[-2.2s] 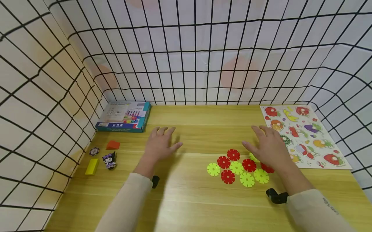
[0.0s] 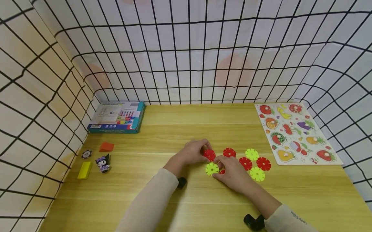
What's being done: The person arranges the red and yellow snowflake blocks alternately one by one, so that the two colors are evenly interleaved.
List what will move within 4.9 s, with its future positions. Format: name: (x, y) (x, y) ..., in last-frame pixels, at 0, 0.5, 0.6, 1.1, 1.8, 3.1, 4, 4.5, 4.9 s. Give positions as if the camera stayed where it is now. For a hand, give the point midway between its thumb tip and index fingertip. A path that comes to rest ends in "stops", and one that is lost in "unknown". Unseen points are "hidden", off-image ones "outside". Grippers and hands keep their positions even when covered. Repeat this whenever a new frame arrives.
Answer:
red snowflake block: (209, 155) (187, 148) (180, 148) (148, 148) (136, 154) (130, 152) stops
yellow snowflake block: (212, 169) (208, 162) (203, 160) (180, 158) (158, 152) (145, 152) stops
left hand: (212, 155) (190, 146) (182, 145) (149, 144) (140, 151) (134, 150) (144, 150) (147, 151) (148, 152)
right hand: (215, 169) (209, 159) (205, 157) (182, 154) (161, 149) (150, 151) (159, 151) (213, 150) (231, 150)

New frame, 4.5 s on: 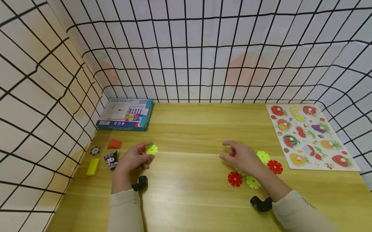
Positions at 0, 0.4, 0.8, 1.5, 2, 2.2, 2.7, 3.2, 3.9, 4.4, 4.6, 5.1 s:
red snowflake block: (239, 155) (239, 155) (240, 154) (239, 154) (238, 152) (228, 150) (175, 151) (164, 149) stops
left hand: (155, 150) (156, 150) (156, 150) (156, 150) (156, 150) (156, 150) (156, 150) (156, 150) (158, 149) (170, 150) stops
right hand: (222, 151) (241, 151) (241, 154) (241, 154) (240, 152) (229, 148) (177, 148) (168, 147) (182, 150) (250, 149) (263, 152) (264, 156)

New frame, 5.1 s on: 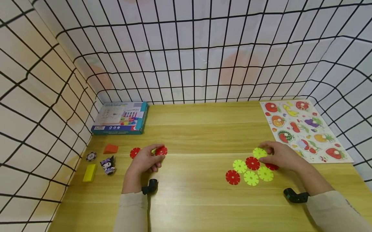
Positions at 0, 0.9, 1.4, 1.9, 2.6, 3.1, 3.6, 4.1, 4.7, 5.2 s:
yellow snowflake block: (260, 153) (224, 152) (184, 155) (174, 151) stops
red snowflake block: (232, 177) (232, 177) (232, 177) (232, 177) (232, 177) (232, 177) (233, 177) (225, 175) (191, 150) (187, 150)
left hand: (167, 151) (167, 151) (167, 151) (168, 151) (169, 151) (178, 150) stops
right hand: (260, 153) (225, 150) (186, 153) (177, 149) (198, 148) (232, 174) (233, 178) (224, 174) (193, 147) (190, 147)

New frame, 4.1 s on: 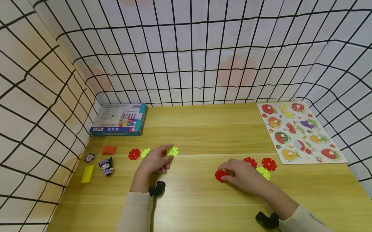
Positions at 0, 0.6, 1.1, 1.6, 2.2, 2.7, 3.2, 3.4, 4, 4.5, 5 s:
red snowflake block: (222, 175) (189, 150) (184, 150) stops
yellow snowflake block: (236, 166) (236, 166) (236, 166) (236, 166) (236, 166) (238, 165) (229, 157) (218, 152) (198, 148) stops
left hand: (177, 151) (177, 151) (177, 151) (177, 151) (190, 149) stops
right hand: (221, 174) (191, 148) (188, 148) (205, 143) (238, 164) (238, 165) (227, 155) (217, 150) (198, 146) (199, 146) (230, 153)

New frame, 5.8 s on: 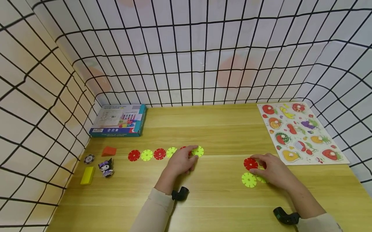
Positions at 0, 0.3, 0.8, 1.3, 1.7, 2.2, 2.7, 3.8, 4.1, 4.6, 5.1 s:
red snowflake block: (251, 164) (251, 163) (234, 156) (211, 153) stops
yellow snowflake block: (249, 180) (249, 180) (249, 180) (249, 180) (249, 180) (249, 180) (250, 180) (239, 170) (229, 152) (223, 152) (223, 152)
right hand: (251, 163) (251, 163) (236, 152) (214, 149) (214, 149) (233, 159) (251, 180) (240, 166) (230, 149) (225, 149) (239, 145)

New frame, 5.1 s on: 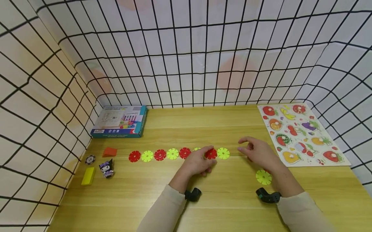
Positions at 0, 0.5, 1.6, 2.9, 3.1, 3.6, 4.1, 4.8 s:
red snowflake block: (270, 166) (270, 167) (271, 168) (236, 153) stops
left hand: (218, 154) (227, 153) (228, 153) (228, 153) (228, 153) (234, 155) (243, 154) (242, 154)
right hand: (240, 146) (271, 164) (272, 166) (240, 150) (241, 149) (262, 169) (264, 178) (262, 172)

